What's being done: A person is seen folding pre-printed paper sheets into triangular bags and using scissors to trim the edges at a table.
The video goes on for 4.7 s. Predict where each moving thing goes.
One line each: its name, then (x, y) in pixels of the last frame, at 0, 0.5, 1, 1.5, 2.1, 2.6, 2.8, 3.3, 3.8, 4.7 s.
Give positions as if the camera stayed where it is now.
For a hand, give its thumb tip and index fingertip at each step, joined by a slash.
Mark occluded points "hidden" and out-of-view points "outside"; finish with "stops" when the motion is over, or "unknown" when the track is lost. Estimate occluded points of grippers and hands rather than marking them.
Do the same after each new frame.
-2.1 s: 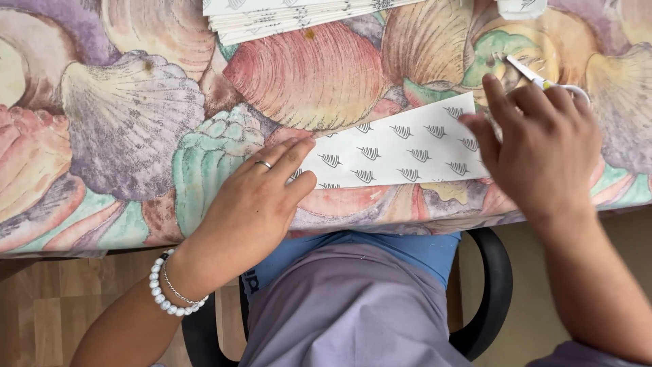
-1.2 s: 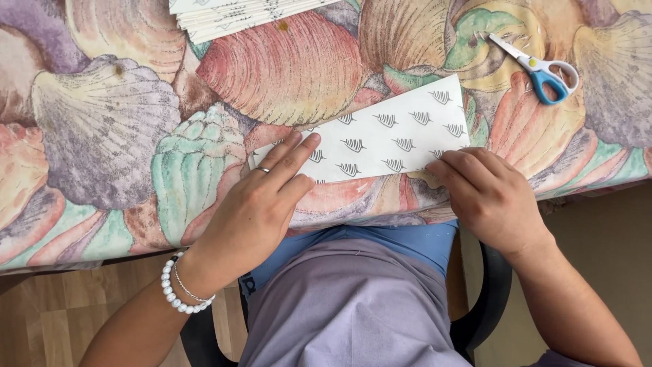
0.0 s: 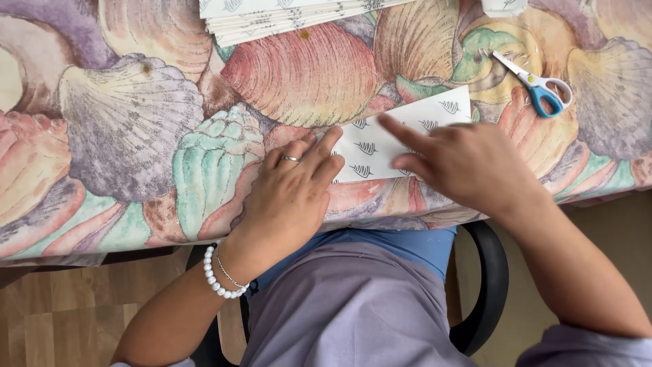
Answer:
folded leaf-print paper bag: (385, 144) (386, 142) (386, 143) (389, 142) (392, 144) (397, 148) (392, 153) outside outside outside
thin bunch of printed paper sheets: (290, 4) (290, 4) (290, 4) (290, 4) (290, 4) (290, 4) (290, 4) (290, 4) (290, 4) outside
left hand: (320, 184)/(336, 164) (311, 183)/(330, 161) (332, 176)/(345, 159) (335, 183)/(370, 150) (338, 187)/(371, 150) (368, 138)/(362, 120) (373, 164)/(371, 120) outside outside (274, 28)/outside
right hand: (395, 166)/(384, 116) (445, 113)/(441, 100) (445, 179)/(429, 170) (475, 176)/(440, 170) (458, 111)/(452, 92) (536, 96)/(541, 64) (552, 121)/(562, 93) (539, 131)/(554, 97) (441, 53)/outside outside

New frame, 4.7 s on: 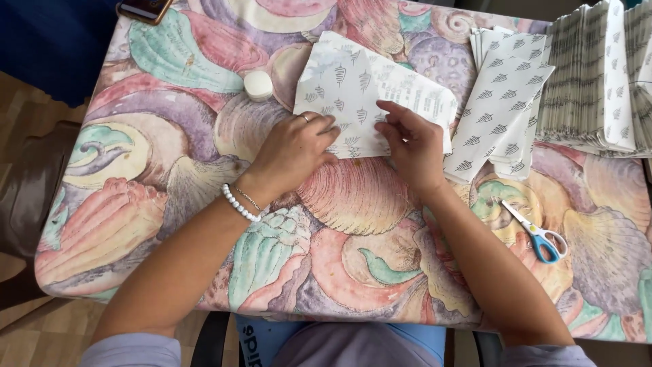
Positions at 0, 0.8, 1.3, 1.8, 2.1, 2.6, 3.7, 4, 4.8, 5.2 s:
thin bunch of printed paper sheets: (369, 97) (372, 96) (371, 88) (372, 98) (376, 98) (413, 74) (404, 213) (403, 212) (404, 211) (394, 217)
left hand: (338, 158)/(335, 135) (325, 138)/(325, 104) (326, 149)/(331, 143) (330, 140)/(341, 137) (324, 124)/(341, 113) (364, 165)/(364, 140) (362, 231)/(364, 216) (343, 223)/(350, 205) (339, 229)/(343, 222) (322, 241)/(327, 236)
right hand: (382, 124)/(382, 103) (369, 127)/(372, 126) (392, 113)/(393, 102) (386, 125)/(392, 102) (369, 137)/(388, 91) (448, 155)/(452, 149) (478, 256)/(528, 230) (476, 263)/(539, 235) (477, 258)/(536, 235) (472, 260)/(528, 236)

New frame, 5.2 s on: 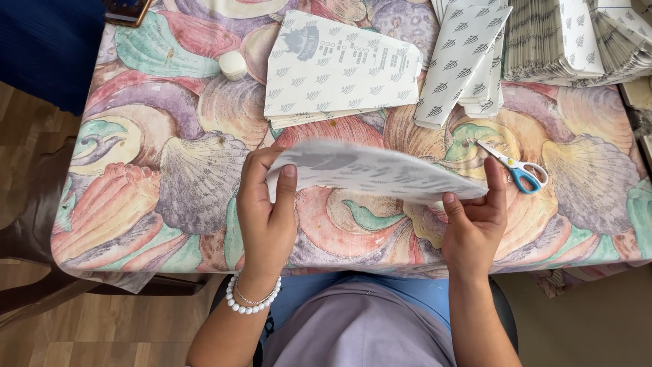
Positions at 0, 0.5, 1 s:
thin bunch of printed paper sheets: (375, 170) (372, 187) (362, 173)
left hand: (284, 164)/(291, 163) (279, 172)/(289, 168) (272, 172)/(282, 168)
right hand: (449, 193)/(499, 162) (440, 195)/(494, 157) (431, 187)/(491, 146)

